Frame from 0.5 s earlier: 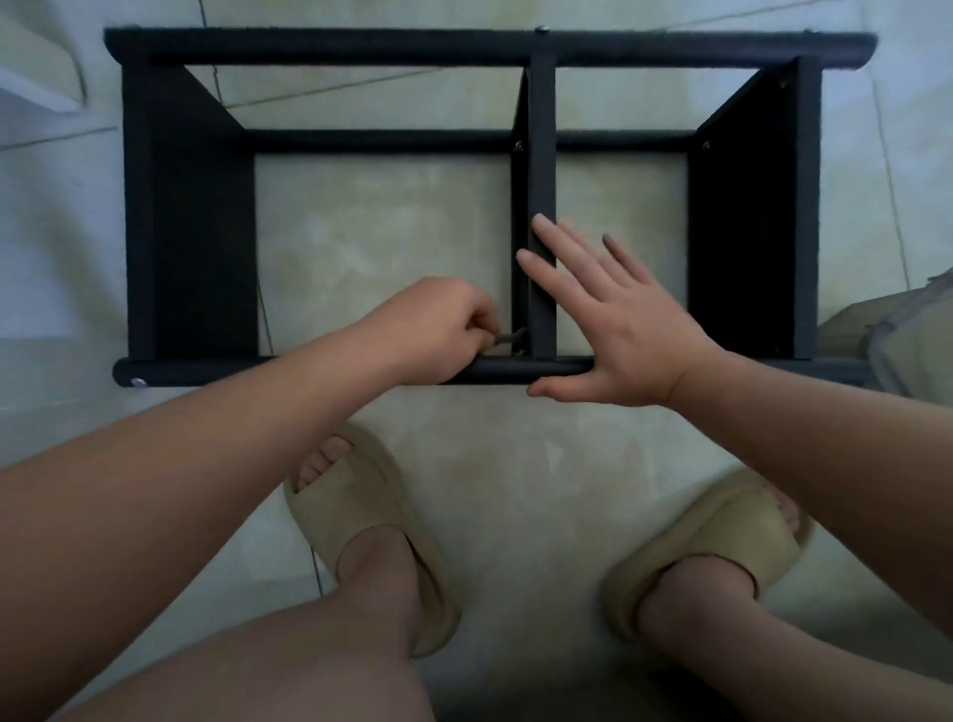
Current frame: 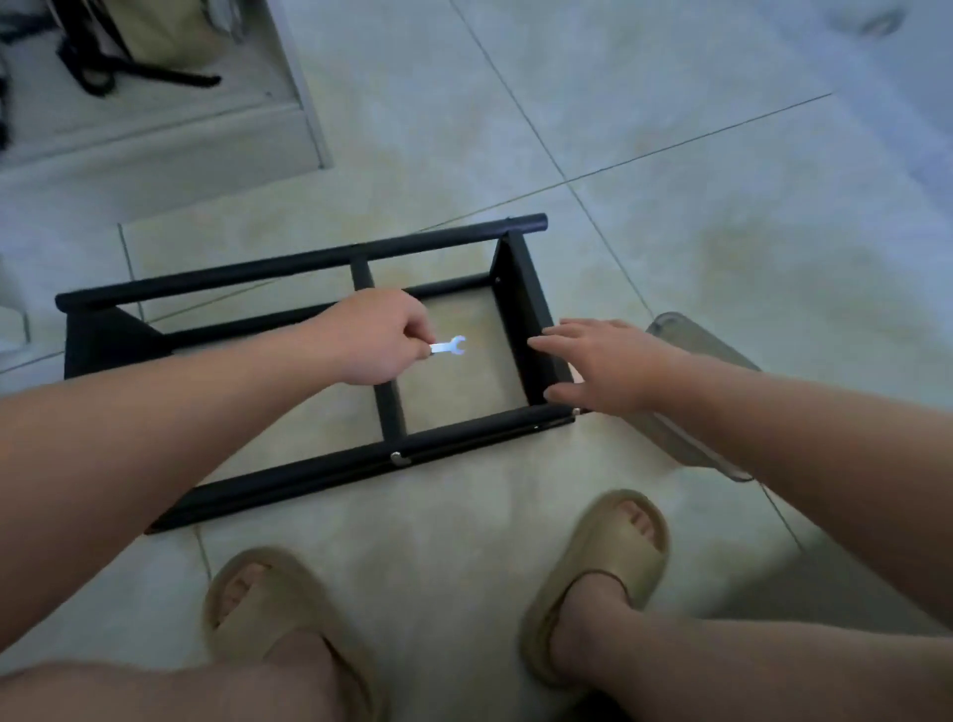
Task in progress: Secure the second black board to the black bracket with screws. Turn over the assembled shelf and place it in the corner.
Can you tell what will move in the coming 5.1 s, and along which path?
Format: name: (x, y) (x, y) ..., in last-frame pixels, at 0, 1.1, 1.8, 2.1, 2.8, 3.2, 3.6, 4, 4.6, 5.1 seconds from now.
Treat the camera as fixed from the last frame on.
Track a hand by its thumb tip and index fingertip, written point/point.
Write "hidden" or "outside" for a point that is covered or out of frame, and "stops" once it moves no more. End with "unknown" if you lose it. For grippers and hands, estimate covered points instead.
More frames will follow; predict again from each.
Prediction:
black three-tier shelf: (365, 365) (365, 365) (365, 365) (369, 361) (378, 197) (412, 93) (418, 118) (452, 120) stops
small silver wrench: (445, 347) (659, 396) stops
left hand: (429, 347)/(429, 355) (665, 363)/(672, 364) (375, 351)/(366, 355) (387, 364)/(378, 362) (390, 216)/(374, 205) (418, 141)/(406, 133) (435, 185)/(427, 182) (416, 207)/(414, 221) (259, 388)/(196, 318) (209, 395)/(142, 321)
right hand: (542, 387)/(527, 333) (712, 400)/(709, 367) (545, 350)/(558, 305) (547, 354)/(550, 341) outside outside outside outside (370, 397)/(372, 299) (375, 434)/(376, 310)

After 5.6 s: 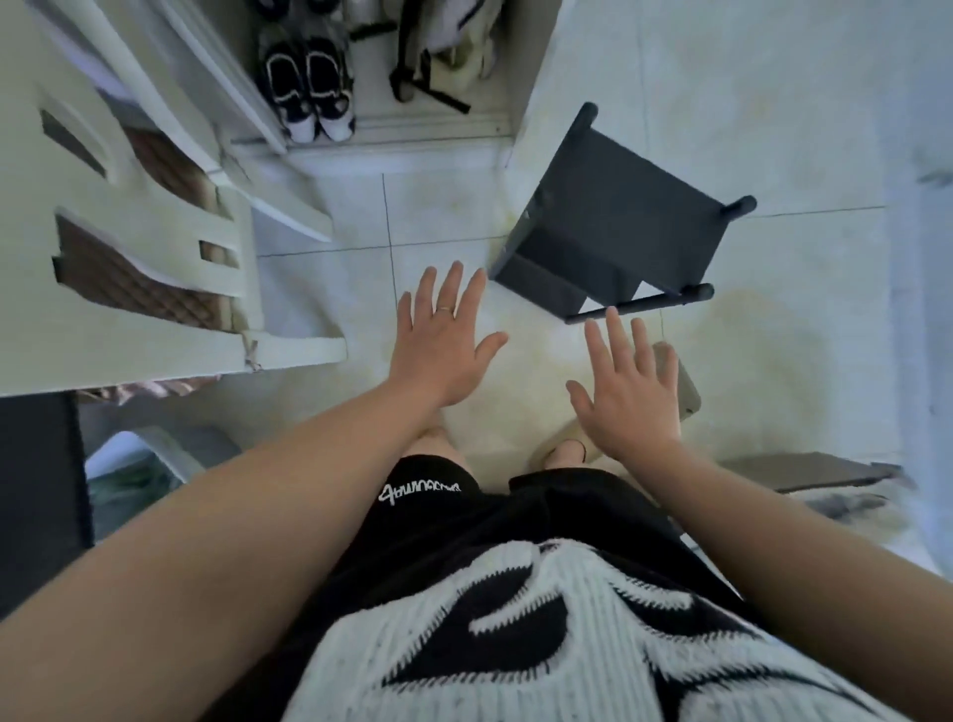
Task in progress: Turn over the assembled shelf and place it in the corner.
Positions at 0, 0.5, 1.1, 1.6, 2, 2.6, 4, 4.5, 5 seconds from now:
black three-tier shelf: (614, 231) (614, 231) (593, 249) (598, 255) (661, 173) (843, 32) outside outside outside
left hand: (499, 329)/(475, 269) (557, 246)/(538, 195) (591, 171)/(553, 147) (593, 155)/(564, 162) (679, 17)/(639, 35) outside outside outside outside
right hand: (573, 379)/(597, 321) (646, 308)/(691, 262) (691, 264)/(719, 241) (695, 230)/(738, 211) (795, 141)/(797, 147) outside outside outside outside

